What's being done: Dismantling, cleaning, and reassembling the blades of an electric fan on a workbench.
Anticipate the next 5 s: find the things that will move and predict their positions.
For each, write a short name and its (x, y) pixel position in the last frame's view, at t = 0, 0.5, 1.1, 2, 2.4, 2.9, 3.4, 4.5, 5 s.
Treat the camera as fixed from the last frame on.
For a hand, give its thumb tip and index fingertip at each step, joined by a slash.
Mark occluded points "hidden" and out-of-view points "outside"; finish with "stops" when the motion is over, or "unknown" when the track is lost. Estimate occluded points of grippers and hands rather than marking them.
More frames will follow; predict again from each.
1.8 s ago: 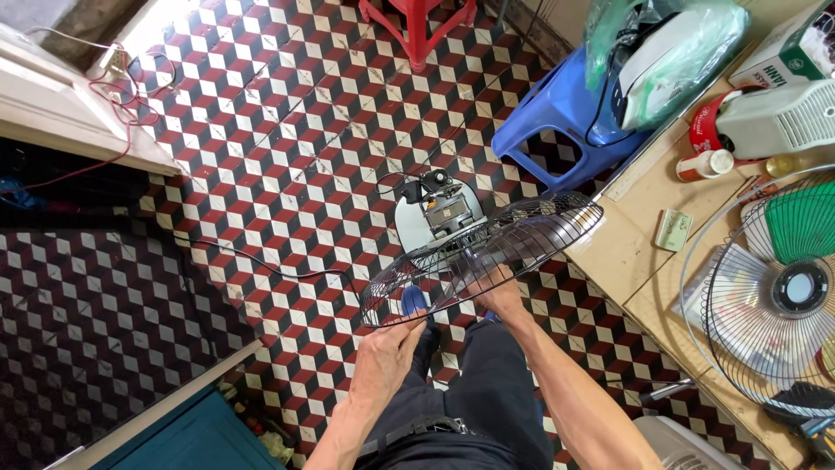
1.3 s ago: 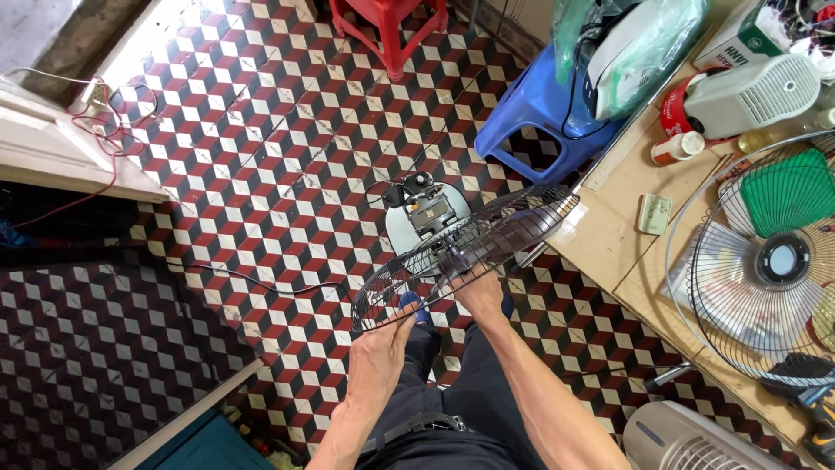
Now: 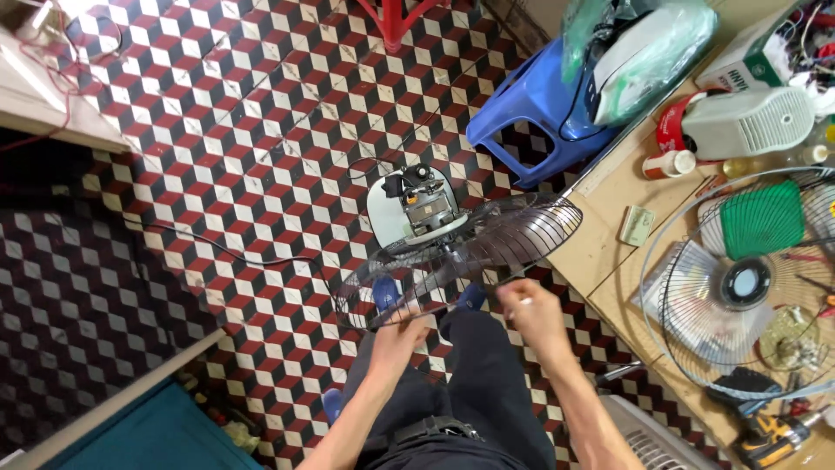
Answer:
translucent three-blade fan propeller: (450, 261) (445, 249) (430, 238) (454, 255) (444, 260) (464, 242) (463, 235) (449, 248) (448, 258)
crumpled white tissue: (524, 302) (536, 251) (520, 242) (510, 303) (423, 364) hidden hidden hidden hidden
pedestal fan with black rear grille: (425, 215) (441, 209) (429, 187) (487, 223) (487, 223) (487, 223) (487, 223) (450, 196) (446, 201)
left hand: (422, 318)/(424, 312) (456, 261)/(460, 255) (451, 242)/(446, 248) (525, 323)/(501, 283) (424, 368)/(430, 343) (465, 300)/(474, 258) (454, 287)/(460, 247) (437, 254)/(449, 233) (432, 261)/(442, 237)
right hand: (503, 291)/(502, 292) (520, 228)/(522, 245) (504, 226)/(506, 242) (510, 259)/(474, 285) (465, 290)/(458, 282) (455, 263)/(468, 252) (451, 258)/(468, 259) (434, 275)/(436, 266) (435, 285)/(432, 279)

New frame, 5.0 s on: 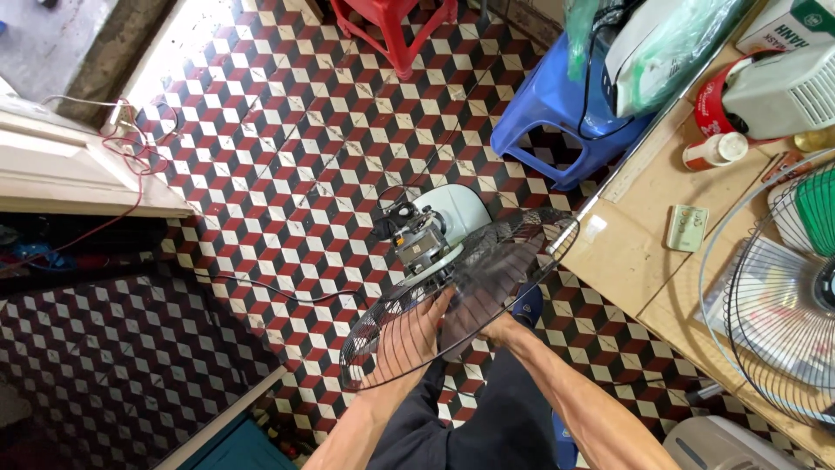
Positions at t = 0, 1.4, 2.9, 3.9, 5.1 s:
translucent three-blade fan propeller: (454, 292) (450, 291) (440, 282) (440, 279) (445, 286)
left hand: (420, 311)/(424, 286) (426, 308)/(426, 278) (412, 299)/(408, 276) (432, 299)/(411, 277) (435, 304)/(421, 278)
right hand: (456, 315)/(452, 310) (461, 295)/(451, 295) (477, 294)/(465, 286) (472, 283)/(451, 286) (471, 295)/(464, 287)

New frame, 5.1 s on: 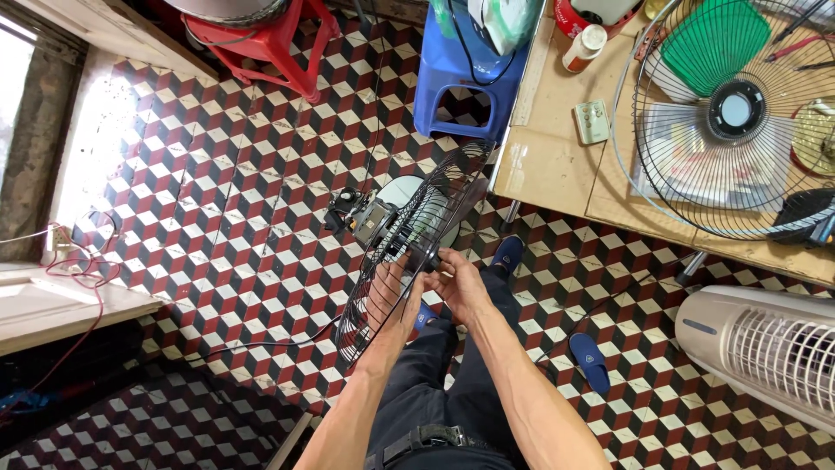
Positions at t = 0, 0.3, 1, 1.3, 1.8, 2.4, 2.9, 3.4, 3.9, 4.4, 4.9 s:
translucent three-blade fan propeller: (421, 255) (427, 261) (554, 289) (643, 233) (827, 150) outside outside outside outside outside outside
crumpled white tissue: hidden hidden hidden (597, 259) (773, 208) outside outside outside outside outside outside
round black blade nut: (437, 261) (441, 265) (551, 333) (800, 334) outside outside stops
left hand: (419, 275)/(397, 257) (420, 277)/(399, 257) (547, 316)/(539, 289) (640, 256)/(613, 234) (799, 169)/(779, 176) outside outside outside outside outside/(834, 39) outside
right hand: (447, 253)/(439, 250) (455, 256)/(449, 255) (574, 321)/(559, 318) (824, 338)/(783, 319) outside outside outside outside outside outside outside

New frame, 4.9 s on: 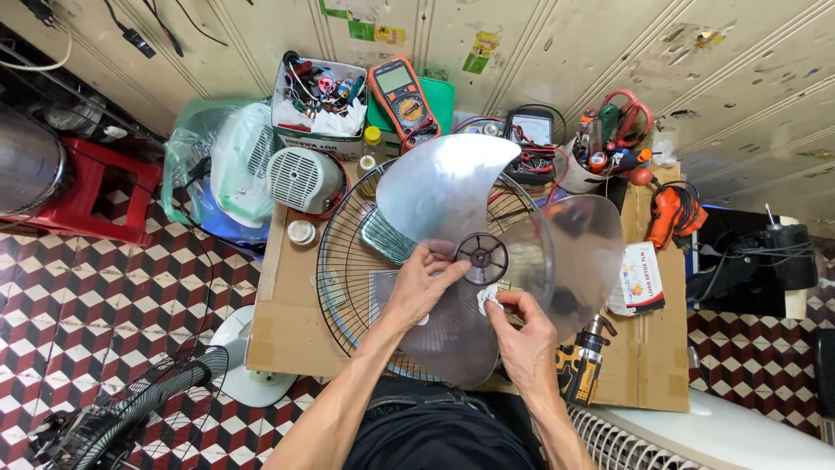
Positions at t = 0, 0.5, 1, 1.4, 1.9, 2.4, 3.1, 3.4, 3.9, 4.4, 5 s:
translucent three-blade fan propeller: (481, 258) (454, 256) (443, 279) (454, 288) (446, 304) (454, 309) (466, 311) (464, 309) (470, 314) (471, 311) (464, 307)
crumpled white tissue: (489, 299) (550, 232) (529, 274) (538, 303) (538, 346) (527, 343) (501, 328) (504, 332) (508, 314) (507, 316) (493, 342)
left hand: (460, 264)/(450, 249) (443, 241)/(445, 222) (450, 270)/(467, 245) (465, 287)/(462, 273) (441, 321)/(456, 304) (462, 325)/(459, 305) (479, 330)/(460, 310) (476, 327)/(459, 305) (486, 332)/(471, 308) (485, 326)/(467, 305) (477, 322)/(462, 303)
right hand: (491, 306)/(496, 298) (551, 238)/(560, 222) (538, 276)/(541, 266) (542, 308)/(542, 302) (547, 350)/(546, 345) (541, 343)/(543, 331) (500, 338)/(503, 328) (508, 342)/(505, 328) (510, 319)/(510, 309) (510, 319)/(512, 299) (504, 333)/(505, 318)

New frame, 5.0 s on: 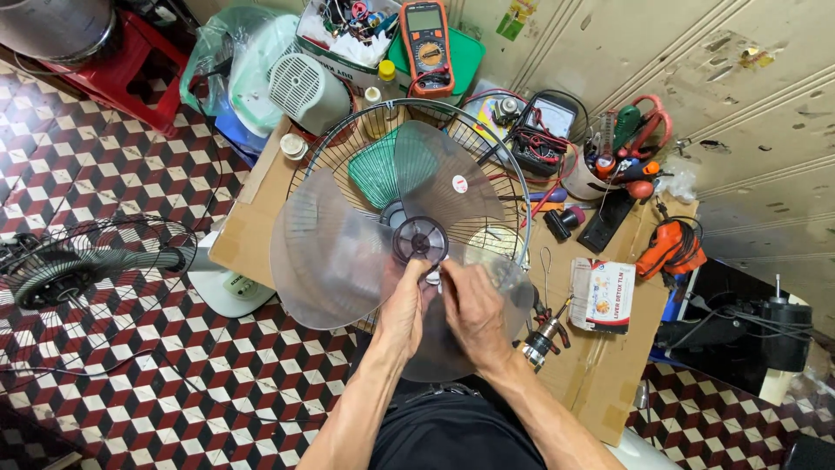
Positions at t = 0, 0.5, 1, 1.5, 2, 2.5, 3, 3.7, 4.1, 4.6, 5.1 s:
translucent three-blade fan propeller: (420, 242) (392, 232) (405, 236) (420, 240) (420, 229) (388, 228) (382, 230) (389, 236) (375, 236) (392, 238) (396, 237)
crumpled white tissue: (434, 277) (496, 267) (471, 267) (456, 270) (459, 268) (406, 280) (426, 260) (449, 246) (442, 253) (464, 250) (465, 253)
left hand: (426, 256)/(421, 240) (398, 247)/(404, 231) (411, 254)/(409, 234) (425, 260)/(422, 243) (416, 248)/(421, 239) (400, 247)/(418, 223) (380, 242)/(421, 233) (380, 248)/(415, 236) (364, 253)/(419, 240) (384, 247)/(434, 249) (387, 250)/(415, 232)
right hand: (449, 274)/(451, 256) (504, 267)/(508, 250) (497, 263)/(482, 255) (464, 276)/(452, 260) (484, 252)/(452, 251) (407, 278)/(409, 248) (426, 273)/(436, 243) (449, 251)/(460, 235) (477, 243)/(462, 242) (474, 248)/(474, 245) (479, 251)/(471, 243)

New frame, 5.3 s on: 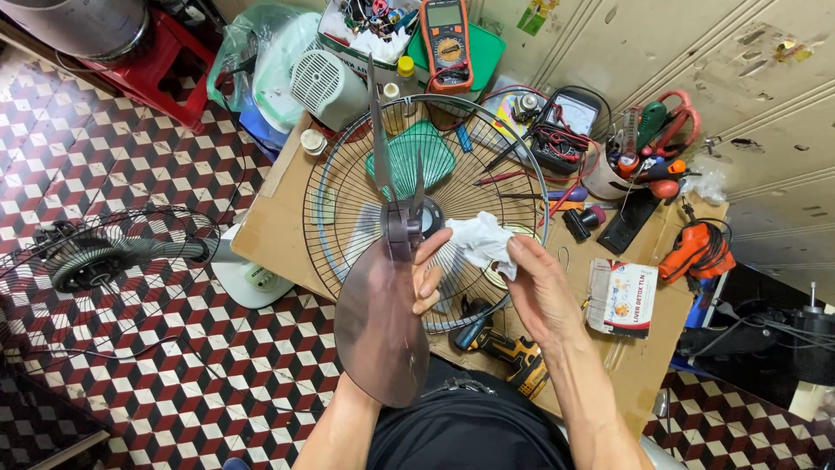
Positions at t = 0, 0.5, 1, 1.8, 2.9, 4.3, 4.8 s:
translucent three-blade fan propeller: (401, 231) (405, 232) (422, 237) (424, 240) (435, 247) (449, 249) (440, 250)
crumpled white tissue: (481, 243) (495, 245) (481, 245) (438, 298) (446, 299) (462, 265) (475, 278)
left hand: (391, 240)/(425, 228) (391, 266)/(446, 234) (410, 242)/(449, 246) (407, 251)/(447, 257) (436, 290)/(443, 264) (431, 257)/(456, 283) (442, 252)/(450, 273)
right hand: (514, 246)/(504, 238) (525, 246)/(524, 216) (503, 249)/(505, 226) (423, 287)/(423, 278) (439, 291)/(440, 278) (464, 270)/(462, 263) (491, 265)/(478, 261)

